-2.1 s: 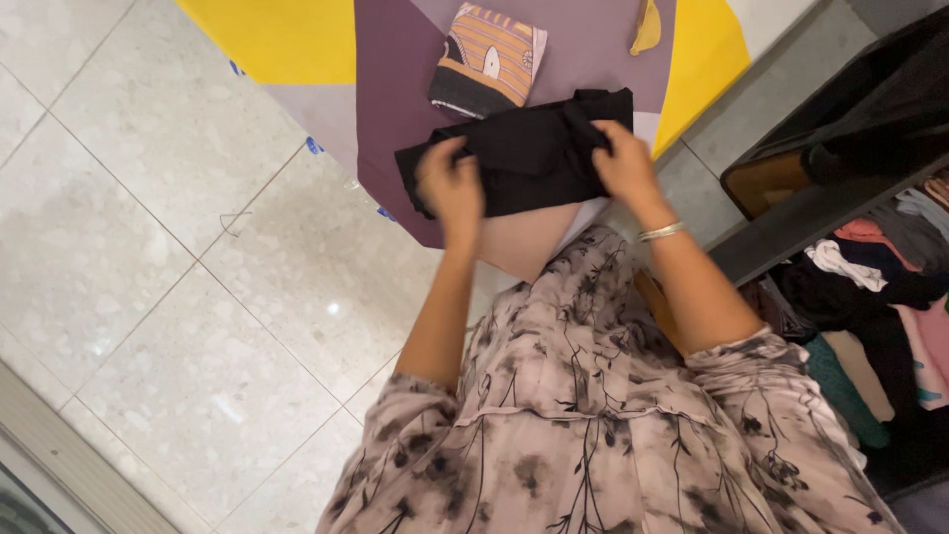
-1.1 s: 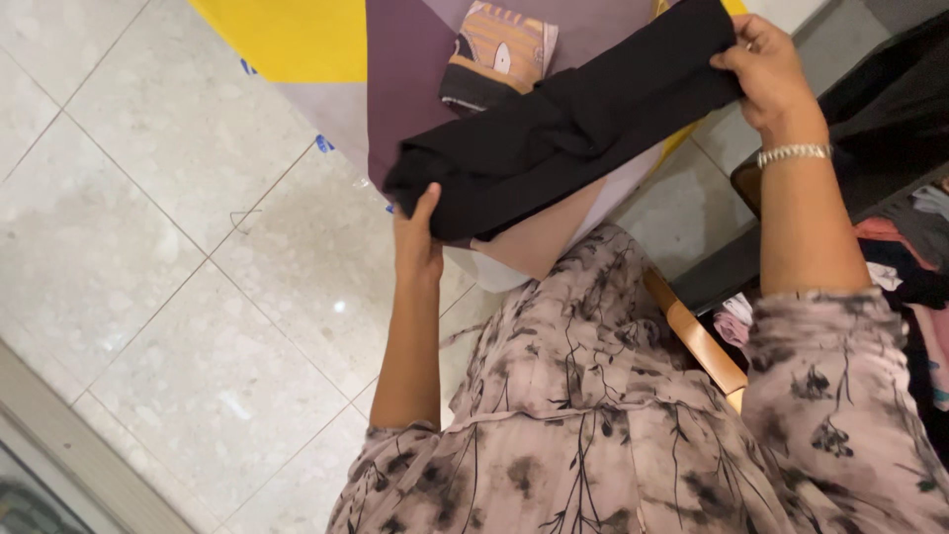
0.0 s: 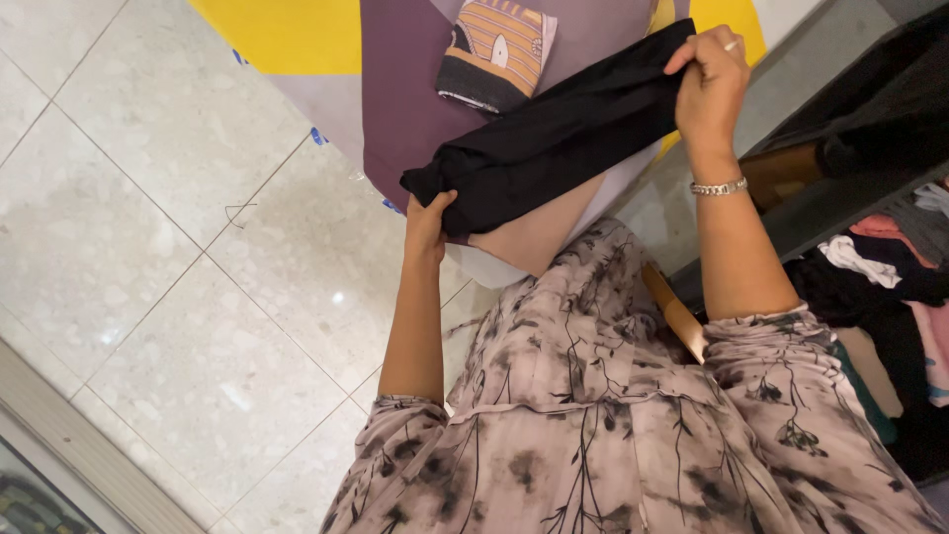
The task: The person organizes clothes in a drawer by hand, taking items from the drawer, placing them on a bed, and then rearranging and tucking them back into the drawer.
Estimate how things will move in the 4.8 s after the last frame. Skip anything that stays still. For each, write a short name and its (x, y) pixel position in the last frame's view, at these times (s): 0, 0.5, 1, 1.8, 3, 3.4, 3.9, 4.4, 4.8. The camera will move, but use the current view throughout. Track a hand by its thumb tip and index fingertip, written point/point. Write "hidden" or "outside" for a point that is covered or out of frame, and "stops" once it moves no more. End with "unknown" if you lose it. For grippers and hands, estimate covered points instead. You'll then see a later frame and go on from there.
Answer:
black garment: (556, 133) (572, 122) (616, 111) (682, 119) stops
folded pale pink garment: (747, 317) (747, 317) (747, 317) (747, 317) (747, 317) (747, 317) (747, 317) (781, 304) (792, 330)
left hand: (454, 193)/(436, 172) (470, 177)/(434, 159) (533, 165)/(502, 141) (883, 269)/(903, 262) (865, 221)/(878, 204) (716, 111)/(722, 114) (726, 176)/(770, 166) (924, 293)/outside (883, 302)/(896, 298)
right hand: (691, 59)/(680, 67) (497, 233)/(501, 159) (581, 151)/(565, 153) (940, 323)/(947, 314) (931, 339)/(944, 330) (944, 289)/outside (921, 281)/(936, 262) (868, 338)/(895, 331) (890, 338)/(905, 314)

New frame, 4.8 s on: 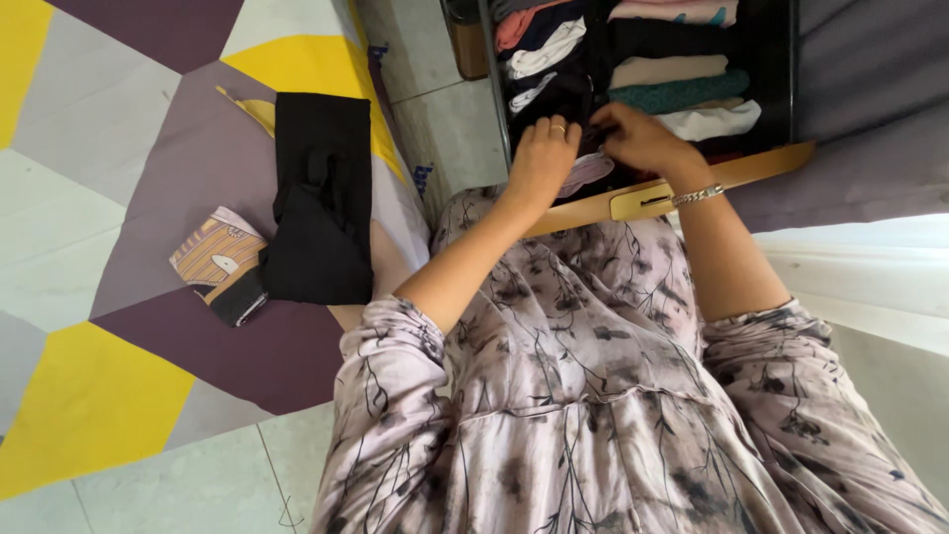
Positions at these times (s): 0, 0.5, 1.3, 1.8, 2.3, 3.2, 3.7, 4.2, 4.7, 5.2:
black garment: (320, 200) (320, 200) (320, 200) (320, 200) (320, 200) (317, 194) (334, 186) (338, 184) (331, 187) (325, 192)
thin folded white garment: (531, 93) (531, 93) (536, 95) (536, 104) (540, 115) (501, 146) (470, 170) stops
left hand: (562, 143)/(565, 130) (563, 146)/(565, 106) (582, 175)/(561, 119) (585, 181)/(564, 129) (568, 149)/(563, 139) (299, 258)/(291, 238) (276, 204)/(260, 195) (283, 190)/(277, 193) (255, 264)/(248, 249) (295, 275)/(299, 246)
right hand: (608, 145)/(597, 119) (588, 126)/(576, 115) (575, 90)/(561, 78) (565, 105)/(563, 86) (567, 112)/(561, 94) (411, 147)/(402, 131) (323, 173)/(328, 161) (314, 150)/(320, 156) (323, 192)/(330, 171) (319, 208)/(308, 182)

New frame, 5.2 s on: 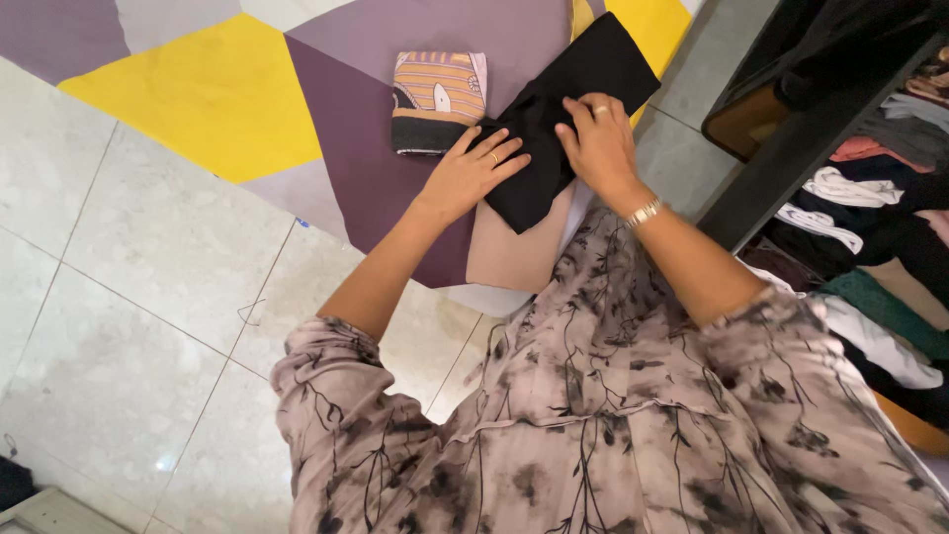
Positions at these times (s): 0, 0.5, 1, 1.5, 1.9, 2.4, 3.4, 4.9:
black garment: (552, 125) (580, 101) (583, 103) (580, 103) (551, 131) (557, 133) (568, 129) (568, 118)
left hand: (495, 173)/(524, 154) (520, 152)/(535, 121) (553, 94)/(540, 70) (548, 80)/(529, 66) (472, 151)/(452, 147) (497, 183)/(474, 151) (506, 180)/(521, 157) (573, 90)/(575, 104)
right hand: (553, 136)/(569, 108) (538, 177)/(552, 143) (593, 132)/(591, 123) (594, 121)/(591, 121) (553, 221)/(528, 195) (511, 172)/(550, 131) (528, 206)/(547, 149) (573, 193)/(555, 141)

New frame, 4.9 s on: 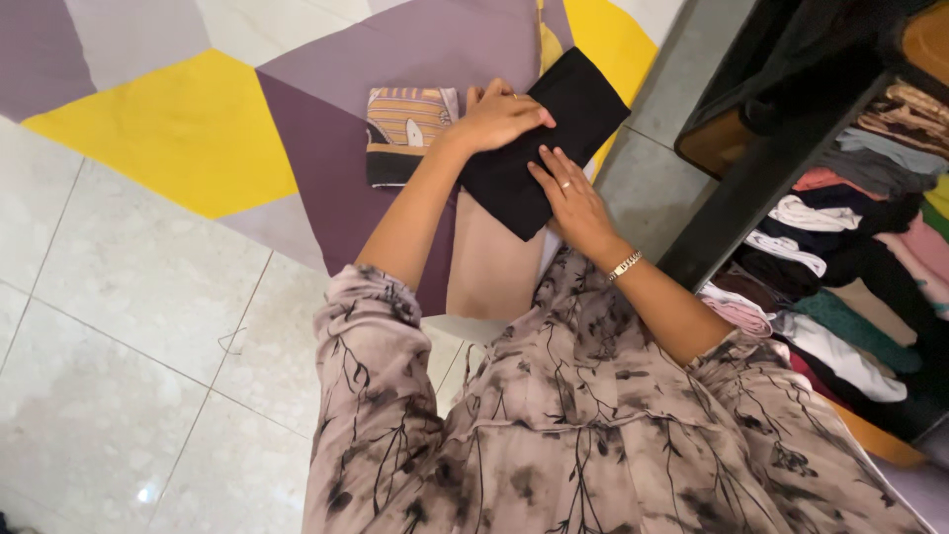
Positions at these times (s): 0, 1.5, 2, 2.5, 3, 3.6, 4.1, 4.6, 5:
black garment: (543, 142) (559, 120) (615, 178) (753, 256) (923, 316) outside (921, 372) (918, 365) (877, 359)
folded pale pink garment: (738, 316) (738, 316) (738, 316) (738, 316) (738, 316) (722, 320) (749, 308) (755, 304) (743, 301)
left hand: (545, 117)/(548, 129) (547, 87)/(506, 102) (578, 171)/(599, 140) (739, 219)/(738, 202) (859, 261)/(875, 264) (712, 304)/(728, 301) (680, 325)/(718, 328) (704, 324)/(717, 346) (689, 327)/(731, 320)
right hand: (550, 213)/(530, 164) (585, 120)/(592, 128) (657, 173)/(655, 147) (808, 299)/(882, 269) outside/(934, 294) outside (932, 399)/(948, 355) (928, 395)/outside (887, 379)/(908, 338)

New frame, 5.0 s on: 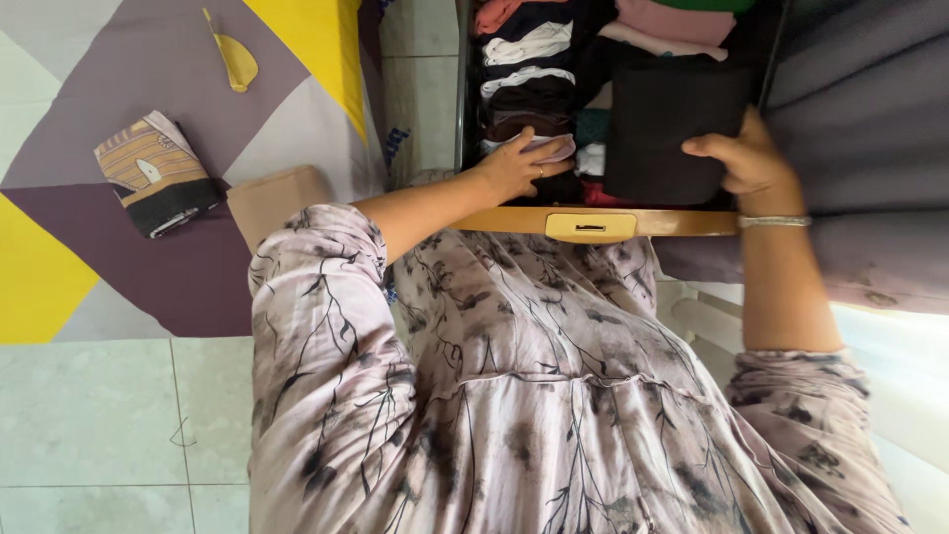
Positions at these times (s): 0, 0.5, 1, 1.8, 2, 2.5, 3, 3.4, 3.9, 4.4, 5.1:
black garment: (675, 133) (606, 144) (628, 127) (653, 119) (656, 113) (669, 120) (508, 89) (463, 98) (375, 93) (260, 134) (254, 121)
folded orange striped garment: (154, 174) (154, 174) (154, 174) (154, 174) (154, 174) (154, 174) (154, 174) (154, 174) (154, 174) (154, 174) (99, 160)
folded pale pink garment: (543, 147) (539, 136) (554, 128) (560, 123) (565, 108) (543, 138) (469, 171) stops
left hand: (536, 193)/(566, 166) (526, 170)/(532, 162) (528, 163)/(528, 166) (529, 171)/(538, 175) (535, 162)/(551, 163) (534, 163)/(556, 148) (428, 119)/(446, 115) (406, 100)/(425, 66) (371, 109)/(347, 74) (241, 162)/(247, 160) (151, 171)/(144, 180)
right hand: (687, 148)/(690, 98) (625, 152)/(620, 133) (648, 148)/(646, 113) (673, 134)/(658, 119) (684, 126)/(662, 111) (691, 141)/(682, 114) (532, 109)/(525, 82) (488, 98)/(475, 68) (410, 73)/(386, 54) (260, 136)/(254, 106) (258, 125)/(270, 96)

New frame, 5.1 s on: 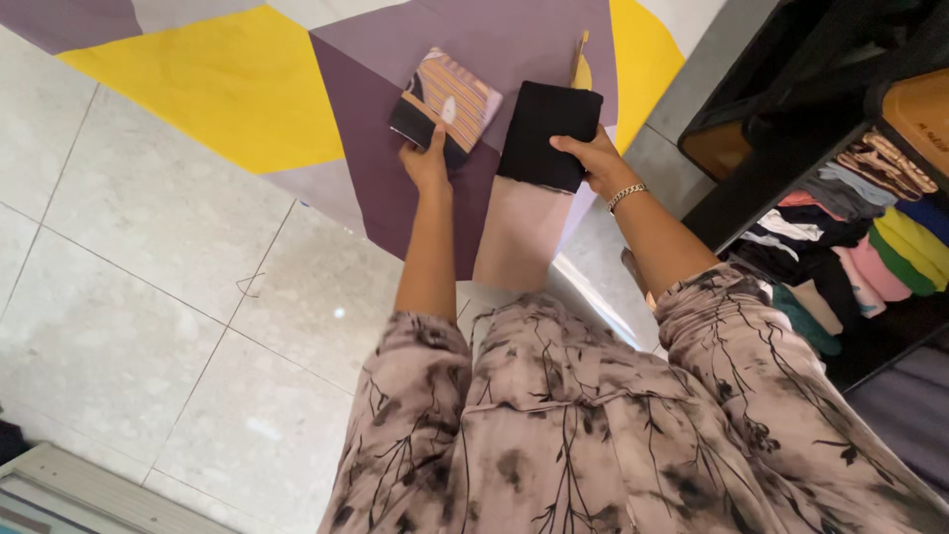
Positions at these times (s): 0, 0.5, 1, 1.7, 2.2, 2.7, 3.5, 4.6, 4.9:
black garment: (549, 136) (612, 170) (744, 347) (810, 415) (742, 383) (704, 384) (775, 332) (768, 319) (836, 338)
folded orange striped garment: (446, 104) (404, 151) stops
folded pale pink garment: (718, 302) (718, 302) (708, 316) (695, 331) (674, 313) (692, 318) (775, 271) (766, 254) (760, 254)
left hand: (444, 121)/(421, 119) (582, 185)/(590, 161) (726, 347)/(761, 303) (658, 353)/(688, 341) (647, 343)/(672, 341) (651, 321)/(692, 326) (728, 289)/(761, 284) (715, 252)/(746, 252) (703, 271)/(746, 270)
right hand: (556, 144)/(572, 124) (630, 193)/(630, 135) (772, 374)/(800, 287) (839, 418)/(839, 398) (775, 385)/(769, 375) (719, 382)/(706, 369) (817, 332)/(816, 329) (804, 325)/(796, 317) (875, 332)/(859, 328)

